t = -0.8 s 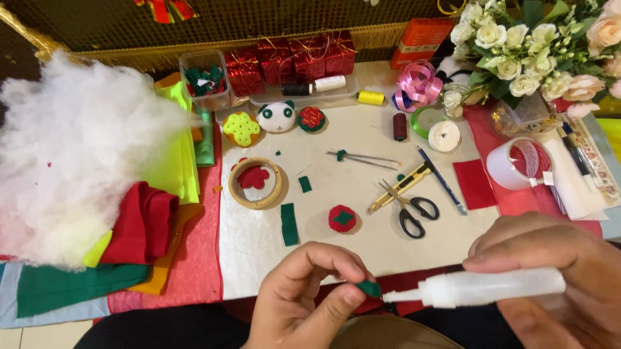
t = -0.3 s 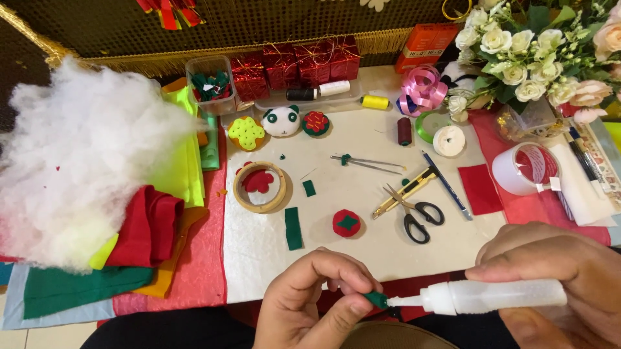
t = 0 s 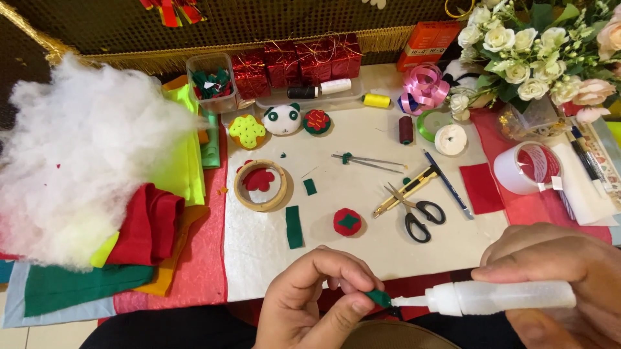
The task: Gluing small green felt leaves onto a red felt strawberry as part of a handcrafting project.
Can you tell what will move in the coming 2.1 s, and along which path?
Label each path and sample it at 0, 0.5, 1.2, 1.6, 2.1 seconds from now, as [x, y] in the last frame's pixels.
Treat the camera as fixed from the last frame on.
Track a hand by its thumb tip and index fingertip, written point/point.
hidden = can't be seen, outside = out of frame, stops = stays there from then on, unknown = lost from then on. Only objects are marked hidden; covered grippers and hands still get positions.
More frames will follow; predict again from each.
right hand: [519, 313]/[484, 266] [516, 312]/[482, 269] [508, 308]/[479, 268] stops

